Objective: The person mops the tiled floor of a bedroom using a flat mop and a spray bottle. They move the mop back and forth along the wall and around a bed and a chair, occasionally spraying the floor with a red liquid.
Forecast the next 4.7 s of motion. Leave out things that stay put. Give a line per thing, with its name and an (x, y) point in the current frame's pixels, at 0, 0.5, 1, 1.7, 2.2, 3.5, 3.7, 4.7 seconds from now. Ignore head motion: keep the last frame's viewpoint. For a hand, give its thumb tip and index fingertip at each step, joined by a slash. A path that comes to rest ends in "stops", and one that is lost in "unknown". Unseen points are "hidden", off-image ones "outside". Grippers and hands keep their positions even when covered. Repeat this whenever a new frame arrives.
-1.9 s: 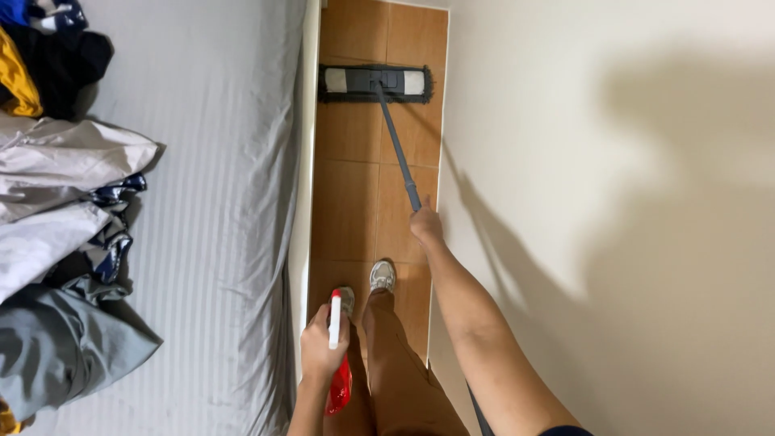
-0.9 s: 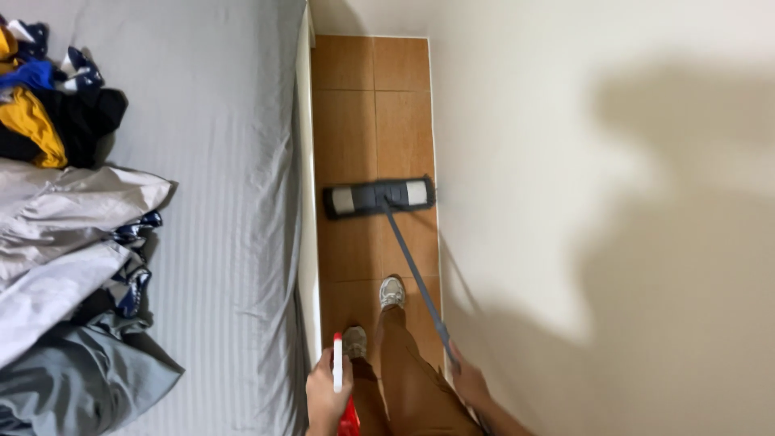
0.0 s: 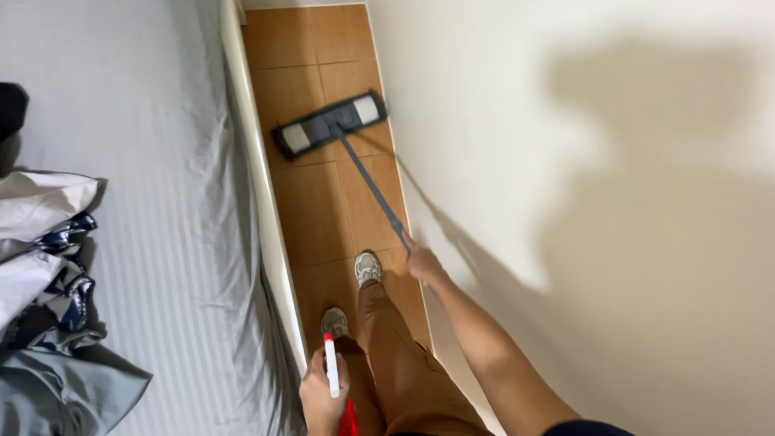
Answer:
grey flat mop: (372, 185) (393, 292) (421, 351) outside outside outside outside (350, 259)
red spray bottle with white nozzle: (339, 394) (345, 432) outside outside outside outside outside outside
left hand: (340, 352)/(329, 347) (345, 381)/(336, 373) outside outside outside outside outside outside
right hand: (411, 252)/(407, 227) (433, 381)/(432, 353) (468, 434)/(463, 404) outside outside outside outside (381, 318)/(387, 296)

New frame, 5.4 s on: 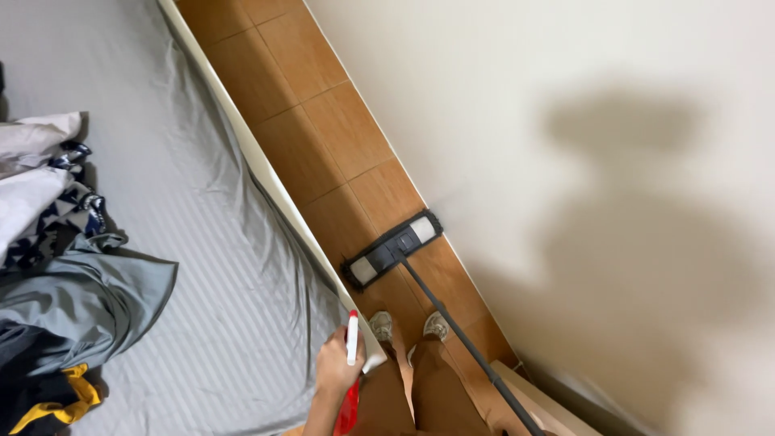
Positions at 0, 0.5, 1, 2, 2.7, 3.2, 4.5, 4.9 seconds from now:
grey flat mop: (443, 311) (423, 256) (406, 256) (360, 140) (298, 14) (318, 82) (449, 355) (415, 276)
red spray bottle with white nozzle: (350, 378) (344, 400) (349, 392) (362, 326) (328, 319) (329, 327) outside outside
left hand: (357, 332)/(352, 335) (350, 349)/(343, 353) (356, 341)/(349, 342) (359, 299)/(356, 305) (331, 305)/(333, 311) (320, 298)/(320, 303) (440, 387)/(429, 386) (383, 416)/(375, 417)
right hand: (504, 411)/(503, 397) (480, 339)/(479, 342) (444, 345)/(448, 310) (421, 261)/(418, 257) (350, 93)/(347, 81) (372, 176)/(369, 162) outside (473, 400)/(475, 364)

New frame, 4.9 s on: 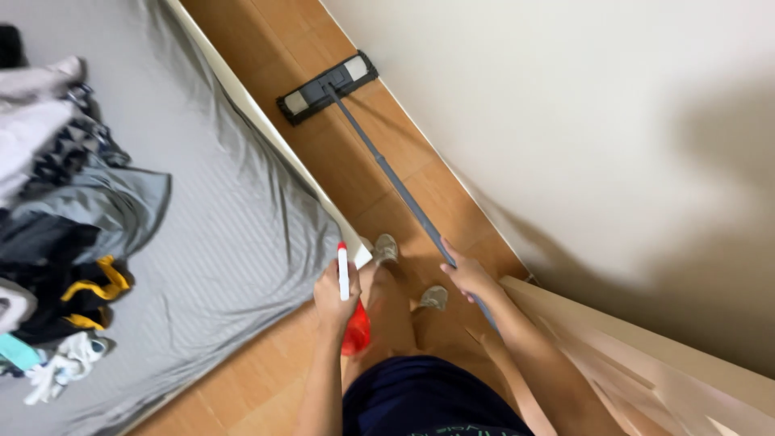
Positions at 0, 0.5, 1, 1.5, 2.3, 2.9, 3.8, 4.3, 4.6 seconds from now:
grey flat mop: (380, 160) (375, 161) (441, 253) (423, 227) (294, 4) (300, 30) (446, 226) (437, 246) (434, 294)
red spray bottle with white nozzle: (350, 309) (343, 327) (368, 322) (365, 303) (293, 229) (301, 226) (362, 297) (314, 335) (315, 331)
left hand: (350, 263)/(346, 268) (343, 283)/(339, 285) (374, 280)/(372, 282) (368, 261)/(366, 262) (285, 203)/(284, 207) (296, 196)/(292, 200) (373, 258)/(364, 260) (334, 295)/(327, 294) (346, 304)/(339, 296)
right hand: (443, 265)/(444, 238) (448, 265)/(445, 236) (544, 402)/(544, 365) (513, 363)/(513, 329) (372, 65)/(368, 48) (371, 114)/(372, 95) (563, 363)/(560, 326) (451, 269)/(449, 251) (447, 347)/(450, 315)

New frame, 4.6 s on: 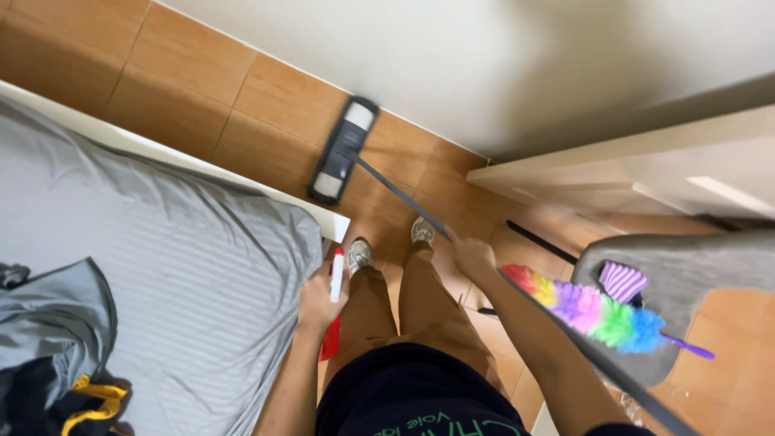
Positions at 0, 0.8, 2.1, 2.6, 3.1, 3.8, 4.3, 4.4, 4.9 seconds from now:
grey flat mop: (424, 213) (468, 333) (496, 425) (484, 435) (476, 399) (425, 255) (391, 185) (400, 191) (437, 334)
red spray bottle with white nozzle: (333, 309) (357, 317) (388, 405) (399, 400) outside (312, 421) (287, 351) (288, 341) (329, 318)
left hand: (345, 269)/(336, 266) (378, 267)/(362, 272) (435, 365)/(408, 365) (445, 377)/(428, 372) (347, 386)/(330, 391) (318, 372)/(312, 386) (294, 314)/(290, 323) (297, 301)/(292, 312) (346, 275)/(338, 281)
right hand: (462, 251)/(449, 223) (491, 416)/(496, 396) outside outside outside (445, 314)/(444, 294) (404, 226)/(410, 210) (419, 241)/(426, 224) (449, 420)/(461, 400)

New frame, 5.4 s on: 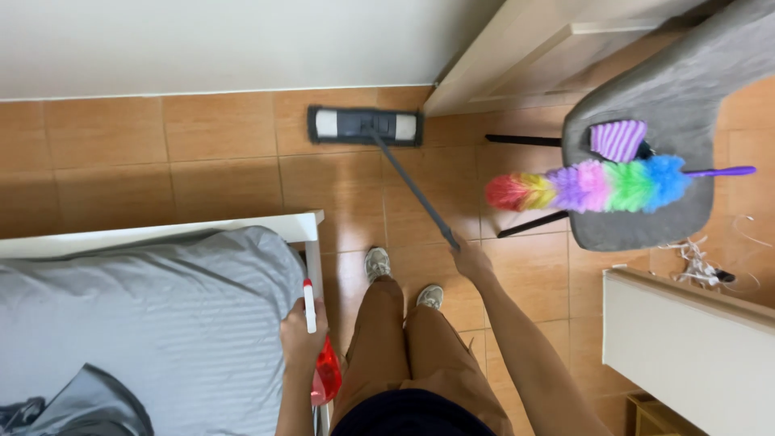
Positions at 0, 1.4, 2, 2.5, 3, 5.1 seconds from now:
grey flat mop: (418, 194) (497, 341) (428, 320) (447, 332) (496, 369) (538, 392)
red spray bottle with white nozzle: (320, 349) (378, 395) outside outside outside (589, 384)
left hand: (318, 301)/(315, 312) (379, 348)/(372, 351) (358, 426)/(356, 429) (354, 417)/(350, 417) (439, 404)/(426, 396) (635, 361)/(604, 352)
right hand: (450, 251)/(454, 232) (540, 425)/(540, 395) (477, 381)/(472, 352) (494, 397)/(494, 371) outside/(515, 429) outside

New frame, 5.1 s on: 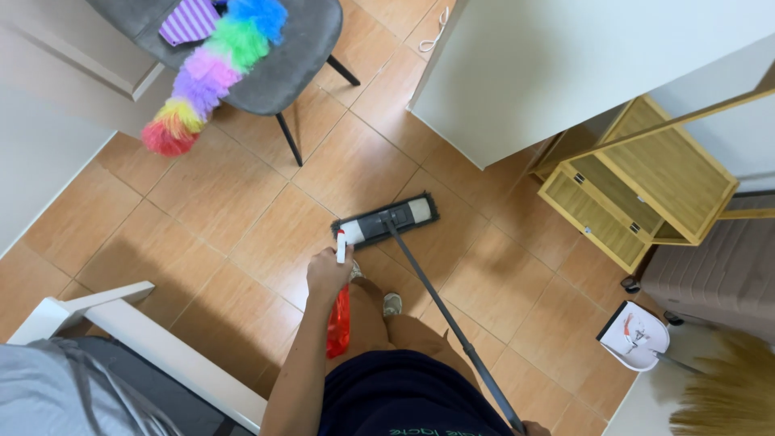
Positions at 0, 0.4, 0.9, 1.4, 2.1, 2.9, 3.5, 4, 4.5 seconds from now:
grey flat mop: (434, 294) (433, 257) (446, 241) (431, 192) (409, 117) (431, 172) (352, 131) (369, 204) (320, 169)
red spray bottle with white nozzle: (339, 297) (344, 282) (368, 253) (395, 241) (381, 281) (397, 303) (324, 375) (320, 361) (329, 349)
left hand: (351, 247)/(338, 259) (351, 231)/(339, 243) (368, 206)/(358, 219) (396, 195)/(381, 205) (366, 238)/(362, 248) (393, 271)/(385, 274) (305, 336)/(305, 340) (302, 326)/(299, 332) (316, 311)/(313, 316)
right hand: (504, 426)/(515, 423) (509, 382)/(511, 393) (533, 354)/(532, 365) unknown

